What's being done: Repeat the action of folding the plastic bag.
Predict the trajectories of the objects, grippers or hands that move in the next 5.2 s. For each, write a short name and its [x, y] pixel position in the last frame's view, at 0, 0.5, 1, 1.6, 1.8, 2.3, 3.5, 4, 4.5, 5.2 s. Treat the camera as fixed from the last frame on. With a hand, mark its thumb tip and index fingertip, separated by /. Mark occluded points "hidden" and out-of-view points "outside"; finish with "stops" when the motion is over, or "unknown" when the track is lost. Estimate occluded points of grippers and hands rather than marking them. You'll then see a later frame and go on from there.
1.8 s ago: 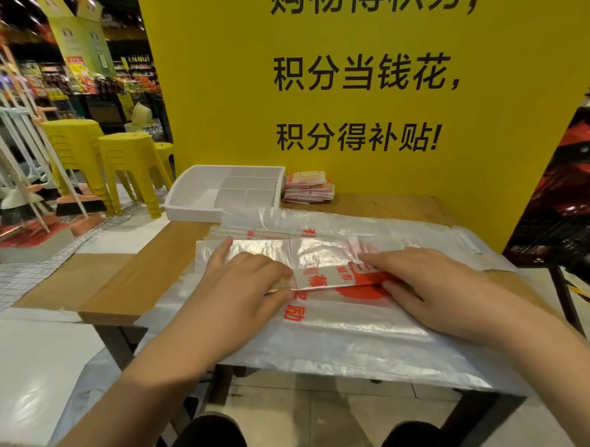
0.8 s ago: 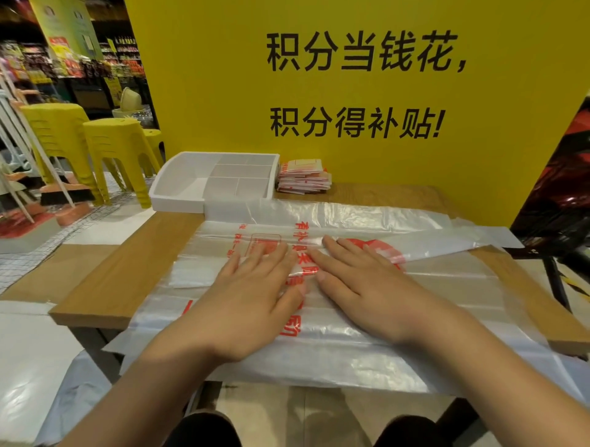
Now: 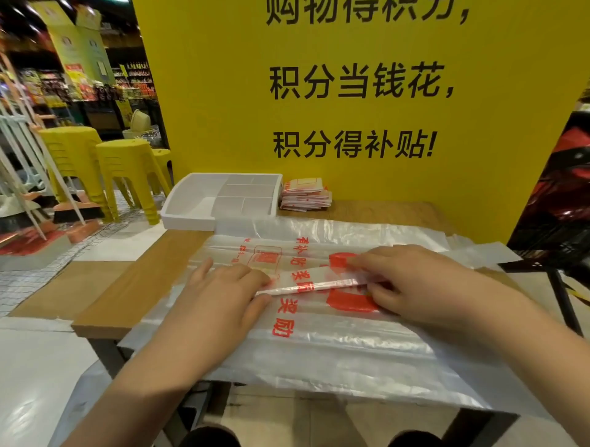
clear plastic bag with red print: [332, 277] [335, 233] [382, 228] [377, 298] [371, 296] [367, 308] [366, 295] [365, 293] [367, 288] [361, 281]
left hand: [270, 291]/[273, 282] [351, 367]/[349, 308] [349, 360]/[334, 295] [360, 341]/[387, 280] [352, 342]/[378, 312] [340, 383]/[370, 366] [367, 360]/[354, 346] [367, 384]/[363, 327] [361, 357]/[366, 330] [369, 338]/[377, 313]
right hand: [364, 283]/[341, 258] [375, 219]/[374, 228] [372, 218]/[366, 231] [367, 245]/[355, 258] [364, 252]/[381, 247] [393, 394]/[375, 339] [363, 340]/[397, 289] [382, 335]/[377, 312] [404, 355]/[371, 307] [381, 334]/[371, 335]

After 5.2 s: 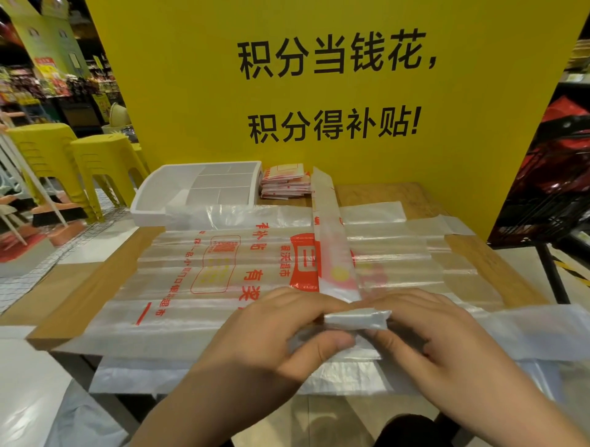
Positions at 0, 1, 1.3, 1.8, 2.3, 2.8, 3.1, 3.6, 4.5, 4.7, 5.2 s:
clear plastic bag with red print: [338, 272] [332, 272] [335, 267] [330, 255] [330, 255] [331, 256] [330, 262] [357, 261] [345, 272] [347, 271] [334, 276]
left hand: [347, 335]/[357, 305] [318, 337]/[336, 321] [331, 318]/[319, 331] [328, 287]/[333, 269] [331, 292]/[335, 273] [329, 298]/[334, 263] [340, 312]/[324, 280] [288, 306]/[306, 275] [305, 314]/[305, 264] [310, 314]/[304, 263] [283, 308]/[285, 281]
right hand: [362, 328]/[350, 331] [362, 340]/[346, 329] [358, 311]/[351, 319] [348, 294]/[342, 241] [354, 300]/[338, 265] [340, 309]/[331, 259] [342, 303]/[318, 289] [332, 312]/[301, 281] [400, 248]/[381, 233] [404, 241]/[397, 224] [380, 289]/[371, 257]

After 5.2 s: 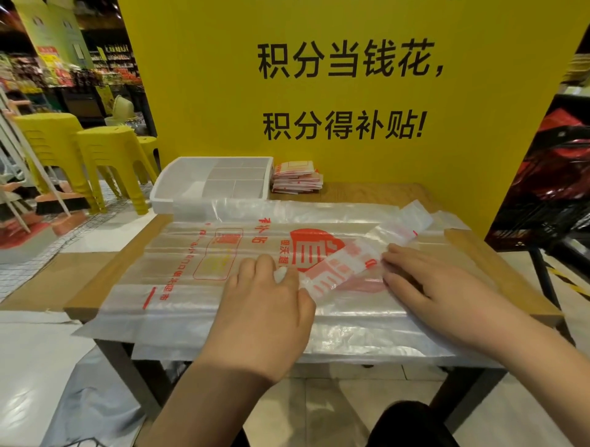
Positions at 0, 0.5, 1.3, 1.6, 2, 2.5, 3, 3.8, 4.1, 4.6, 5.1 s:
clear plastic bag with red print: [346, 262] [349, 259] [344, 265] [346, 271] [338, 276] [338, 269] [337, 257] [330, 259] [331, 259] [340, 249] [336, 265]
left hand: [303, 285]/[301, 265] [348, 300]/[334, 269] [322, 308]/[314, 296] [332, 332]/[354, 300] [319, 315]/[334, 298] [321, 303]/[331, 291] [328, 266]/[327, 232] [331, 278]/[330, 251] [332, 284]/[333, 253] [339, 257]/[342, 248] [325, 282]/[332, 261]
right hand: [388, 274]/[379, 247] [392, 259]/[379, 235] [397, 260]/[380, 241] [353, 335]/[331, 292] [362, 334]/[337, 300] [353, 305]/[346, 293] [343, 275]/[358, 209] [345, 274]/[330, 246] [343, 288]/[327, 250] [345, 277]/[333, 247] [350, 280]/[339, 272]

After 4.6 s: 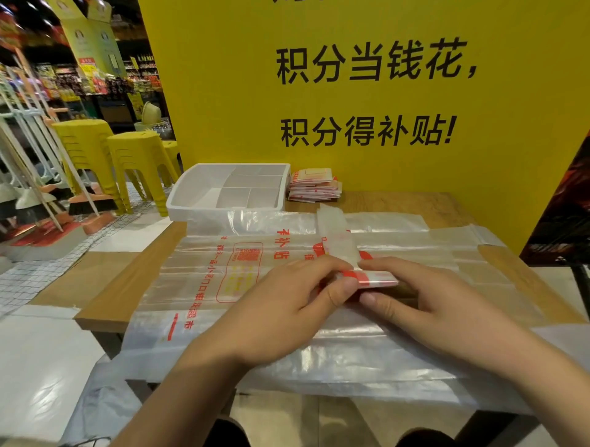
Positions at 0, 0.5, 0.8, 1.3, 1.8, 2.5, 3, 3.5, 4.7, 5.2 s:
clear plastic bag with red print: [358, 270] [353, 286] [350, 282] [340, 261] [333, 266] [336, 270] [334, 272] [348, 273] [333, 279] [334, 281]
left hand: [357, 280]/[360, 267] [340, 304]/[349, 280] [339, 302]/[345, 293] [335, 282]/[322, 258] [330, 283]/[331, 280] [334, 286]/[327, 280] [339, 297]/[334, 247] [344, 314]/[335, 263] [330, 283]/[331, 267] [316, 270]/[338, 253]
right hand: [363, 302]/[350, 267] [368, 305]/[356, 294] [366, 300]/[347, 286] [349, 269]/[351, 267] [344, 266]/[338, 248] [345, 290]/[339, 264] [352, 306]/[335, 255] [353, 290]/[344, 272] [344, 291]/[333, 257] [353, 273]/[346, 269]

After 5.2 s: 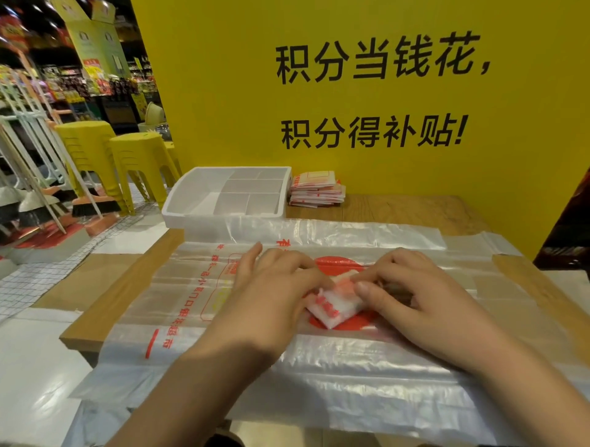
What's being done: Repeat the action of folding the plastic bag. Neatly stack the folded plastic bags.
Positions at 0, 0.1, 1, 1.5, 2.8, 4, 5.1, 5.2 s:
clear plastic bag with red print: [337, 300] [338, 302] [346, 301] [352, 236] [370, 191] [364, 199] stops
clear plastic bag with red print: [318, 330] [318, 330] [318, 330] [318, 330] [318, 330] [328, 308] [331, 311] [330, 313]
left hand: [318, 286]/[341, 268] [310, 282]/[339, 271] [330, 298]/[324, 254] [324, 231]/[326, 201] [366, 189]/[359, 187] [221, 352]/[224, 340] [273, 398]/[288, 308] [231, 378]/[246, 296]
right hand: [358, 293]/[350, 285] [359, 294]/[367, 297] [369, 313]/[347, 280] [364, 243]/[357, 215] [383, 198]/[374, 195] [445, 362]/[422, 341] [363, 388]/[337, 316] [411, 387]/[376, 314]

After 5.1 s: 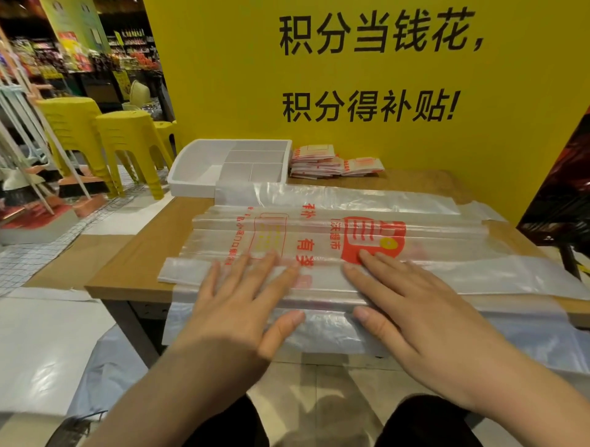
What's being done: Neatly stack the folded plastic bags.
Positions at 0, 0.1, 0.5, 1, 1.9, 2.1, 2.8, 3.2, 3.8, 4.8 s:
clear plastic bag with red print: [336, 258] [336, 260] [344, 259] [345, 260] [331, 251] [329, 252] [343, 253] [346, 258] [340, 264] [335, 243]
left hand: [295, 313]/[301, 252] [257, 301]/[262, 242] [301, 297]/[305, 248] [295, 282]/[304, 273] [319, 273]/[324, 245] [320, 283]/[324, 241] [306, 284]/[313, 239] [299, 280]/[303, 246] [292, 272]/[302, 253] [273, 247]/[291, 228]
right hand: [368, 309]/[343, 259] [409, 305]/[378, 255] [419, 301]/[393, 248] [403, 290]/[388, 287] [356, 278]/[339, 258] [351, 279]/[327, 248] [399, 274]/[370, 248] [426, 275]/[413, 242] [384, 289]/[374, 262] [375, 242]/[355, 213]

